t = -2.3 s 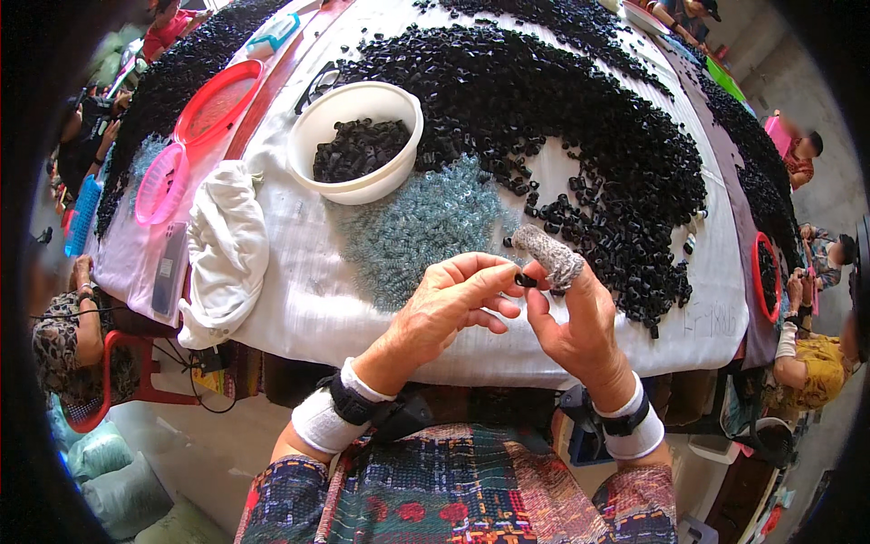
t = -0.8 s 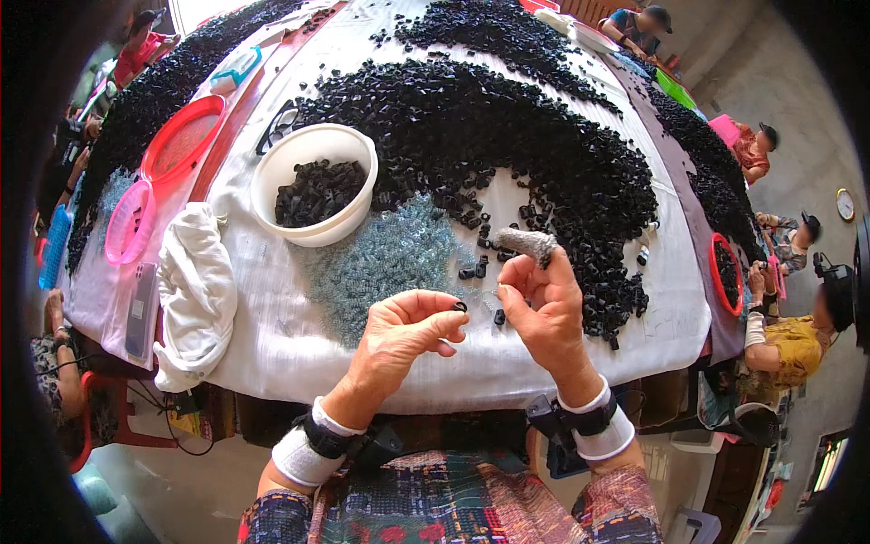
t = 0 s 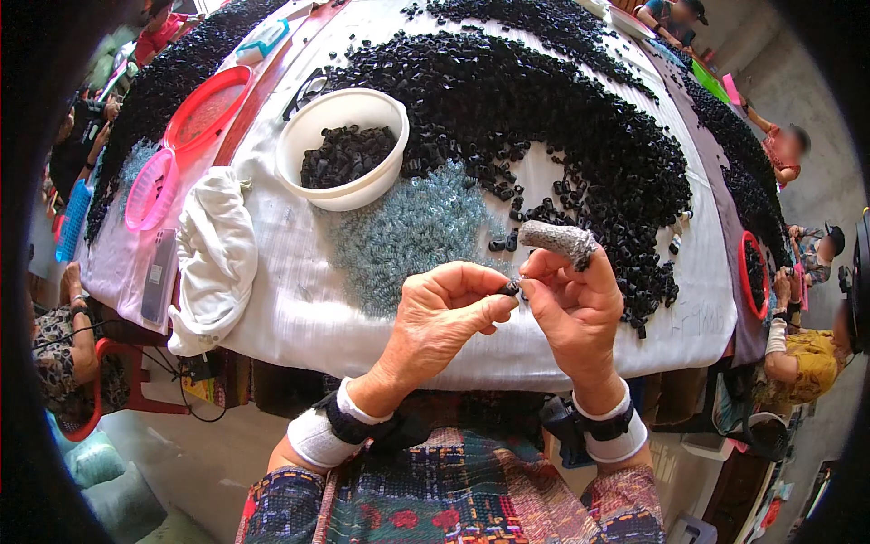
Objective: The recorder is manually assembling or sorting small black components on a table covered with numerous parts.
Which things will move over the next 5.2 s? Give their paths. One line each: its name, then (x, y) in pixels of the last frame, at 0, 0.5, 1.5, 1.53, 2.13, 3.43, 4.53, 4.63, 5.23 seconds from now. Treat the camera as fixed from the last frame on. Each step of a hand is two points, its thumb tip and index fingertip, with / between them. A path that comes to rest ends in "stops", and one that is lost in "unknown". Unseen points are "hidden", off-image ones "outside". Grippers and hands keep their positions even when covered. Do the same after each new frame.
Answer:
small black plastic component: (510, 288) (503, 289) (470, 279) (470, 279) (485, 274) (495, 291) (496, 282) (494, 282) (501, 288)
left hand: (508, 301)/(506, 287) (504, 299)/(501, 286) (467, 288)/(466, 276) (467, 288)/(466, 276) (481, 284)/(481, 273) (491, 306)/(490, 292) (490, 290)/(492, 289) stops
right hand: (527, 285)/(543, 239) (524, 284)/(532, 255) (524, 237)/(515, 222) (523, 238)/(514, 223) (524, 251)/(521, 228) (508, 297)/(516, 280) (497, 301)/(514, 260) (487, 310)/(507, 263) (493, 307)/(512, 281)

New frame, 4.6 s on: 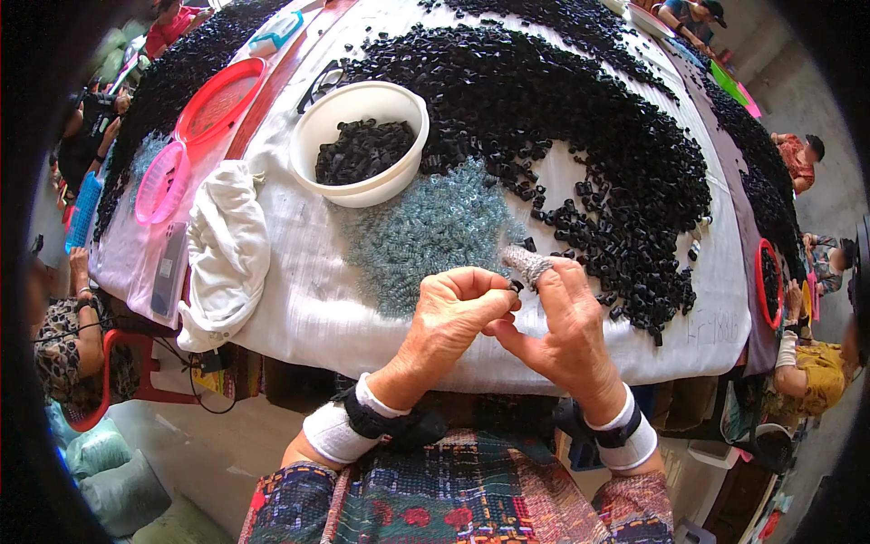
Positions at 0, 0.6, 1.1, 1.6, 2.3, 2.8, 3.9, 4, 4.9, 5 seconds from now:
small black plastic component: (515, 286) (521, 292) (517, 299) (516, 288) (517, 293) (520, 293) (515, 288) (515, 291) (490, 263) (489, 266)
left hand: (509, 294)/(512, 291) (514, 293)/(517, 293) (507, 297)/(514, 298) (511, 290)/(512, 287) (515, 295)/(514, 296) (510, 294)/(512, 295) (509, 295)/(512, 286) (511, 296)/(514, 287) (480, 268)/(487, 257) (478, 271)/(482, 261)
right hand: (507, 314)/(530, 268) (513, 311)/(533, 286) (512, 315)/(531, 293) (511, 309)/(522, 273) (510, 312)/(532, 299) (506, 309)/(532, 300) (528, 298)/(523, 267) (529, 288)/(524, 266) (524, 304)/(527, 285) (519, 307)/(522, 288)

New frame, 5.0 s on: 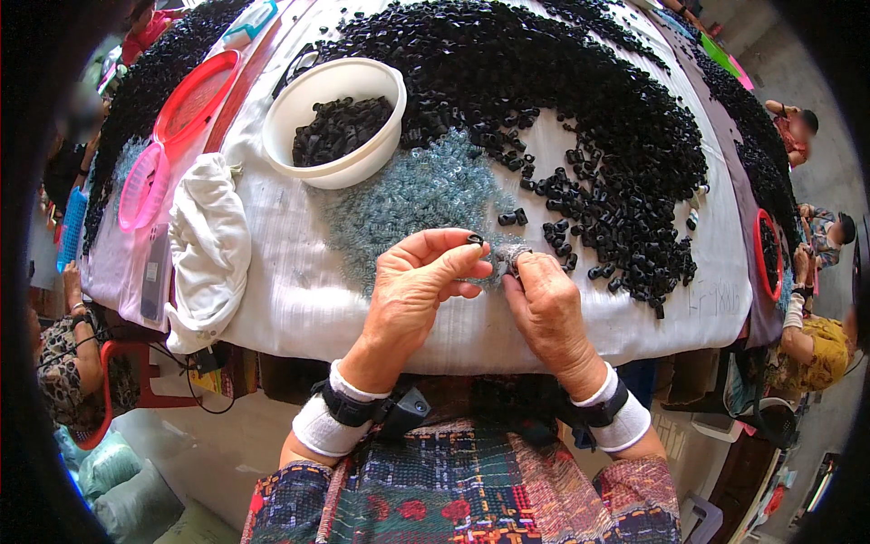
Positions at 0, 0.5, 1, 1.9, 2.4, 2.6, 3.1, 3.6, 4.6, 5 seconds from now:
small black plastic component: (476, 241) (483, 255) (513, 272) (517, 263) (512, 259) (508, 257) (513, 268) (492, 245) (444, 193) (328, 115)
left hand: (465, 246)/(469, 236) (475, 267)/(477, 251) (511, 288)/(506, 266) (514, 273)/(511, 263) (511, 264)/(509, 265) (504, 263)/(503, 262) (509, 271)/(507, 271) (506, 275)/(507, 276) (432, 200)/(456, 211) (318, 123)/(350, 123)
right hand: (512, 282)/(514, 262) (530, 281)/(526, 260) (537, 267)/(546, 239) (531, 266)/(535, 244) (522, 269)/(533, 241) (504, 287)/(526, 235) (503, 288)/(525, 274) (503, 293)/(520, 279) (568, 254)/(573, 227) (532, 228)/(530, 197)

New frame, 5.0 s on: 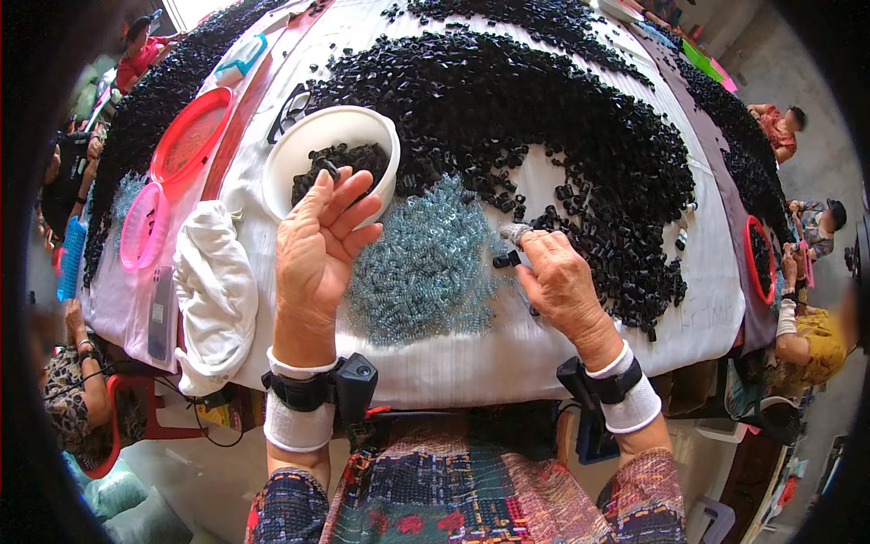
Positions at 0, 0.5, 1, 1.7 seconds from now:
small black plastic component: (514, 258) (512, 263) (475, 276) (471, 286)
left hand: (318, 177)/(347, 175) (473, 249)/(473, 244) (463, 279)/(468, 267) (457, 290)/(465, 279)
right hand: (526, 266)/(522, 236) (519, 283)/(526, 244) (575, 281)/(576, 256) (563, 279)/(560, 257)

